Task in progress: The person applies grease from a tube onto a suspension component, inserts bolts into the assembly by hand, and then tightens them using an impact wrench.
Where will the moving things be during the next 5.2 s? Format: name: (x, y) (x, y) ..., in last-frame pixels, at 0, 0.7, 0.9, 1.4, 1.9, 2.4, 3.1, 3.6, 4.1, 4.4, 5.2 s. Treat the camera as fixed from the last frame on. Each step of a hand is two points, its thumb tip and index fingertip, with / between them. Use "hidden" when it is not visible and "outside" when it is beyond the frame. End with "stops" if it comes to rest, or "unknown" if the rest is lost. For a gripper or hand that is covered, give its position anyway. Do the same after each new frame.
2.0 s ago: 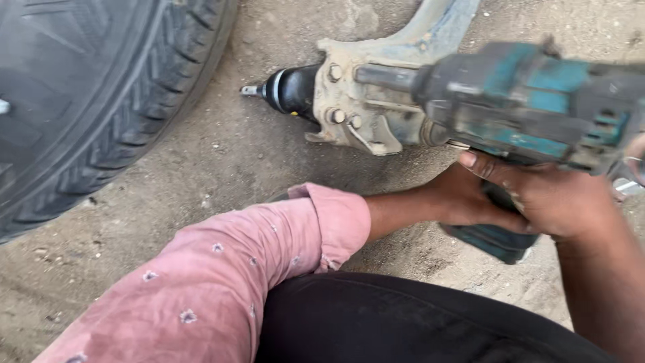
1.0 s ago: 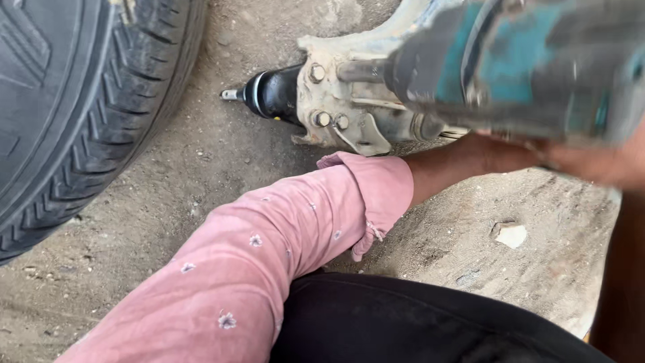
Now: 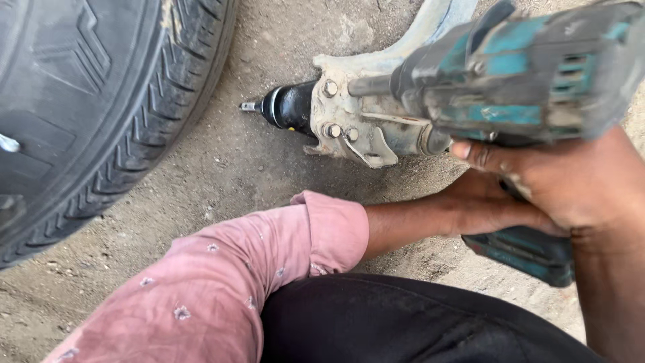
teal and black cordless impact wrench: (519, 111) (515, 110) (517, 108) (514, 105) (508, 104) (509, 104) (501, 132) (512, 127) (489, 148) (492, 148) (514, 178)
left hand: (556, 238)/(549, 182) (554, 227)/(541, 172) (558, 226)/(559, 175) (563, 214)/(564, 152) (548, 209)/(546, 159) (554, 202)/(547, 173) (515, 261)/(502, 221) (555, 261)/(555, 226) (515, 247)/(493, 223) (507, 243)/(483, 213) (514, 276)/(514, 240)
right hand: (460, 149)/(468, 104) (462, 150)/(476, 97) (472, 145)/(476, 98) (461, 148)/(478, 93) (458, 149)/(472, 102) (462, 133)/(476, 87) (447, 160)/(471, 112) (465, 156)/(485, 98) (464, 177)/(462, 155) (464, 181)/(461, 155) (467, 218)/(468, 195)

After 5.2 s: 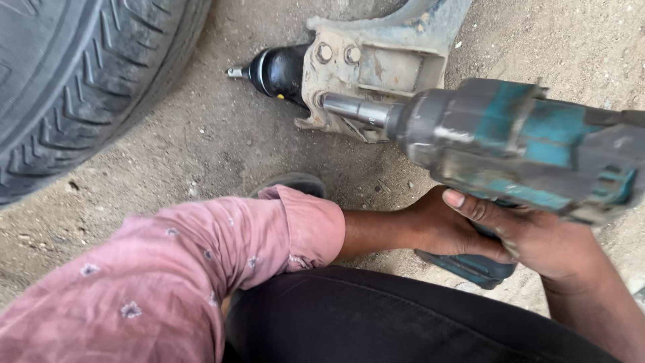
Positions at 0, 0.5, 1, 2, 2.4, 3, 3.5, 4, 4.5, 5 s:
teal and black cordless impact wrench: (514, 161) (491, 102) (484, 135) (493, 118) (498, 120) (485, 129) (491, 129) (494, 115) (492, 113) (482, 124)
left hand: (507, 262)/(509, 227) (551, 213)/(551, 189) (536, 241)/(543, 215) (535, 216)/(538, 195) (532, 220)/(542, 192) (515, 217)/(521, 202) (514, 217)/(519, 201) (526, 206)/(538, 194) (529, 203)/(542, 184) (543, 182)/(553, 155)
right hand: (462, 201)/(464, 178) (470, 150)/(479, 96) (454, 204)/(467, 148) (440, 174)/(440, 138) (438, 168)/(443, 131) (455, 180)/(489, 81) (444, 172)/(453, 136) (447, 171)/(457, 135) (452, 167)/(462, 128) (469, 168)/(487, 63)

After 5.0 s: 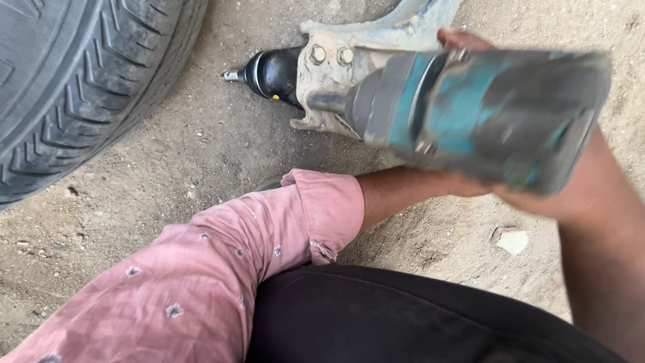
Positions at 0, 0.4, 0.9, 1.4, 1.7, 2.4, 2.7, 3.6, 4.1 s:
teal and black cordless impact wrench: (474, 121) (478, 83) (469, 87) (473, 86) (489, 102) (510, 154) (538, 169) (519, 141) (482, 164)
left hand: (537, 177)/(545, 151) (546, 173)/(553, 138) (529, 175)/(529, 162) (532, 182)/(539, 160) (585, 208)/(565, 199) (527, 288)/(518, 249) (487, 263)/(462, 245) (415, 208)/(426, 197) (376, 217)/(397, 204)
right hand: (461, 160)/(473, 59) (440, 144)/(449, 80) (430, 152)/(433, 95) (442, 154)/(445, 109) (449, 130)/(453, 88) (470, 200)/(480, 169) (498, 193)/(496, 164) (488, 164)/(485, 137) (462, 188)/(461, 171)

